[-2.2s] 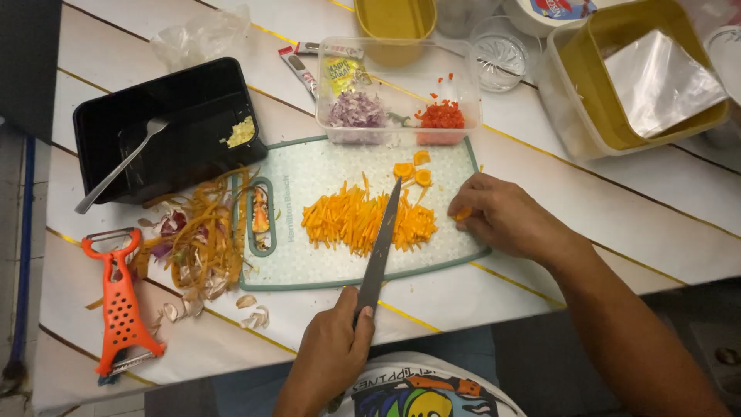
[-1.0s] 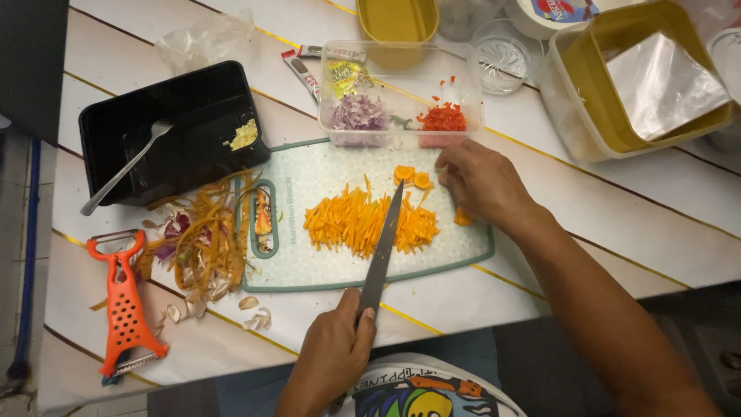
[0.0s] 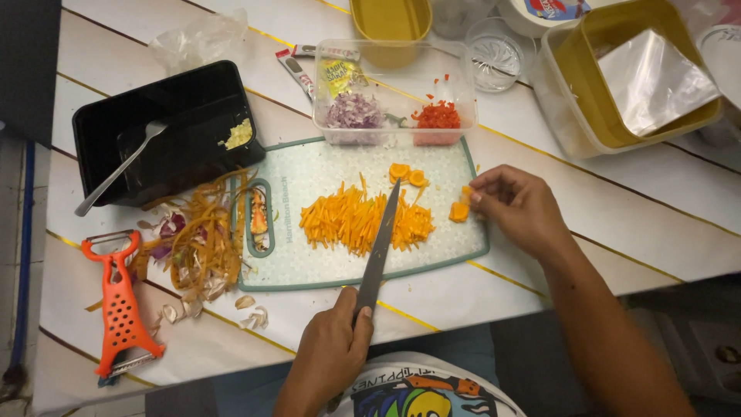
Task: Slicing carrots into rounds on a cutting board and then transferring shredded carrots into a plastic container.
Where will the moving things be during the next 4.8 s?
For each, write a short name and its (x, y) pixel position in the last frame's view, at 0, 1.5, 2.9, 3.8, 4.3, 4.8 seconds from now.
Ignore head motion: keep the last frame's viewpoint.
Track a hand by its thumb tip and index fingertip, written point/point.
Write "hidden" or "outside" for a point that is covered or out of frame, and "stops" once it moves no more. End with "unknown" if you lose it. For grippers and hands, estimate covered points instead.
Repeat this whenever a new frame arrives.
kitchen knife: (377, 256) (408, 269) (429, 276) (430, 276) (436, 255) (439, 258)
small stack of carrot slices: (459, 212) (451, 213) (453, 222) stops
half-round carrot slice: (469, 192) (452, 208) hidden hidden hidden hidden
left hand: (368, 310)/(358, 322) (397, 334)/(391, 330) (413, 343)/(407, 342) (413, 342)/(409, 343) (421, 327)/(414, 323) (417, 330)/(419, 319)
right hand: (470, 197)/(472, 189) (446, 232)/(450, 213) (454, 236)/(458, 227) (452, 239)/(454, 225) (450, 237)/(454, 230) (452, 234)/(452, 231)

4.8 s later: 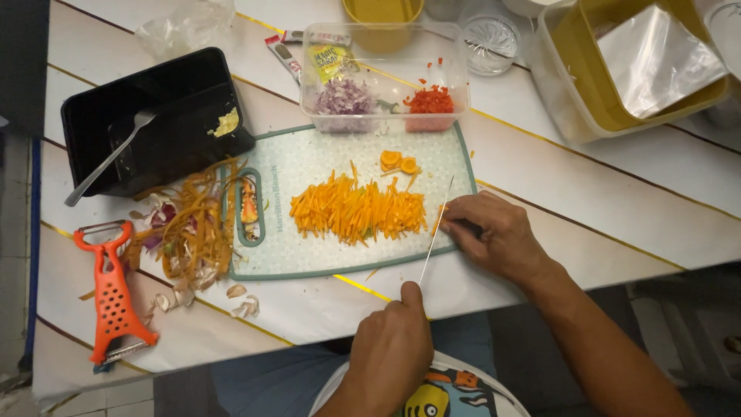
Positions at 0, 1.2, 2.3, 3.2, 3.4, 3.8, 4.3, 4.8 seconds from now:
left hand: (409, 320)/(411, 308) (410, 315)/(412, 306) (415, 308)/(413, 304) (413, 299)/(407, 297) (415, 305)/(412, 302) (413, 316)/(417, 303) (408, 303)/(409, 297) (409, 315)/(415, 301)

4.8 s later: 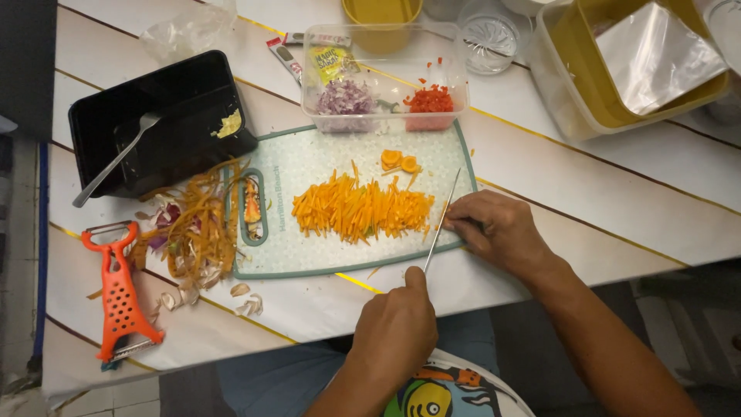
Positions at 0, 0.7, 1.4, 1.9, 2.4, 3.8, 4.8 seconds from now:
left hand: (409, 312)/(415, 298) (420, 297)/(415, 297) (416, 296)/(418, 287) (423, 299)/(417, 297) (412, 302)/(418, 296) (418, 302)/(415, 301) (421, 301)/(415, 299)

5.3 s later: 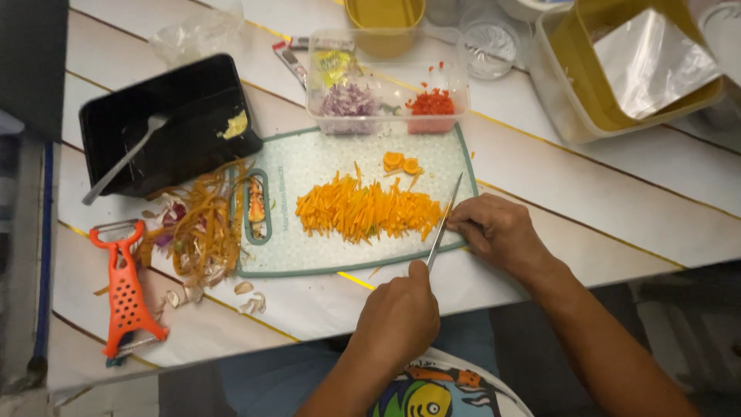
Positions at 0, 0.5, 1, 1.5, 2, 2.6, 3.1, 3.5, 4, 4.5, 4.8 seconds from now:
kitchen knife: (438, 240) (430, 241) (431, 242) (422, 237) (435, 243) (437, 243) (437, 242) (413, 238) (403, 246) (396, 254) (380, 260)
left hand: (418, 297)/(419, 293) (416, 297)/(410, 303) (414, 304)/(412, 299) (409, 293)/(403, 299) (419, 301)/(415, 300) (420, 303)/(414, 301) (418, 300)/(416, 296) (399, 297)/(389, 297) (363, 296)/(369, 276) (359, 316)/(356, 308) (354, 326)/(344, 319)
right hand: (450, 223)/(450, 223) (453, 221)/(450, 224) (451, 220)/(450, 223) (455, 223)/(452, 220) (452, 221)/(450, 217) (462, 222)/(451, 219) (461, 222)/(451, 218) (440, 217)/(431, 209) (437, 227)/(423, 220) (427, 221)/(413, 198) (419, 213)/(418, 188)

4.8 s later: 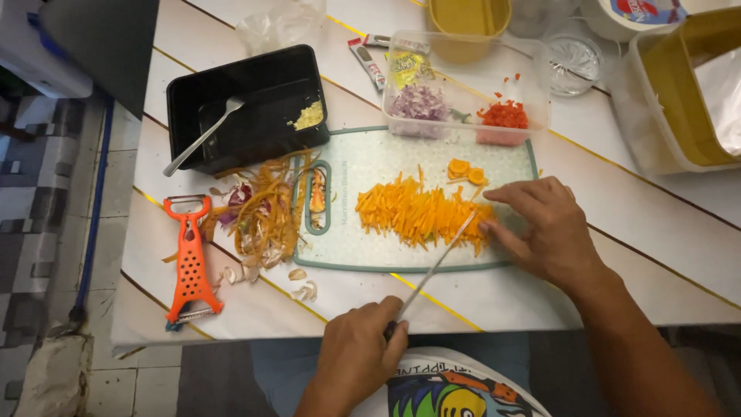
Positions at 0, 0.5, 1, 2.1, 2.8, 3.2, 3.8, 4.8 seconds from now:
kitchen knife: (438, 264) (404, 234) (402, 233) (397, 230) stops
round carrot slice: (477, 176) (477, 176) hidden (498, 170) (496, 189) (525, 210) (542, 221) (529, 243)
round carrot slice: hidden hidden hidden (484, 181) (495, 189) (521, 210) (524, 219) (524, 219)
left hand: (405, 326)/(395, 318) (394, 300)/(387, 305) (396, 295)/(382, 307) (392, 291)/(386, 299) (393, 291)/(388, 296) (393, 291)/(393, 292) (392, 290)/(388, 297) (392, 290)/(391, 292)
right hand: (485, 223)/(488, 198) (511, 198)/(497, 187) (467, 173)/(441, 169) (501, 167)/(497, 162) (498, 189)/(500, 188) (525, 210)/(530, 213) (548, 216)/(546, 221) (536, 249)/(534, 244)

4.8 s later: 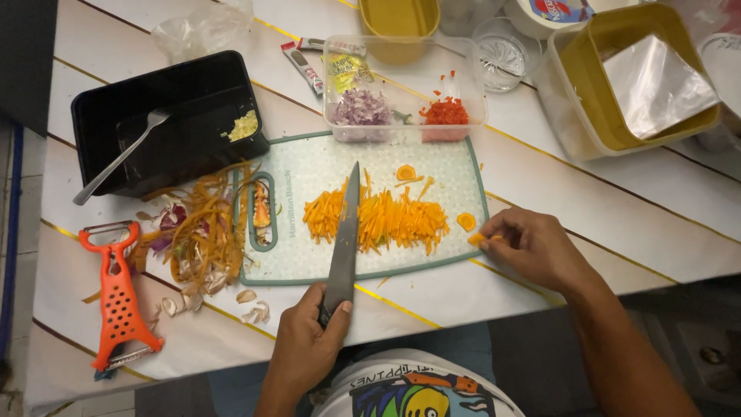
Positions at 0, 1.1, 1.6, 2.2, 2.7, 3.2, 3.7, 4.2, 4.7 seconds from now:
kitchen knife: (345, 240) (345, 240) (343, 240) (345, 239) (344, 242) (343, 241) (339, 241) (356, 246) (359, 252)
round carrot slice: (476, 240) (484, 219) (478, 216) (466, 222) (466, 222) (466, 222) (466, 222) (466, 222) hidden
left hand: (347, 303)/(346, 305) (345, 305)/(346, 304) (344, 305)/(345, 303) (346, 304)/(344, 308) (345, 307)/(344, 308) (343, 303)/(346, 302) (342, 308)/(343, 312) (353, 315)/(345, 318) (354, 315)/(343, 323)
right hand: (483, 245)/(481, 240) (488, 217)/(480, 204) (483, 218)/(488, 211) (474, 238)/(476, 210) (463, 202)/(459, 186) (402, 176)/(403, 172) (412, 179)/(420, 181) (418, 179)/(410, 175) (425, 193)/(400, 186)

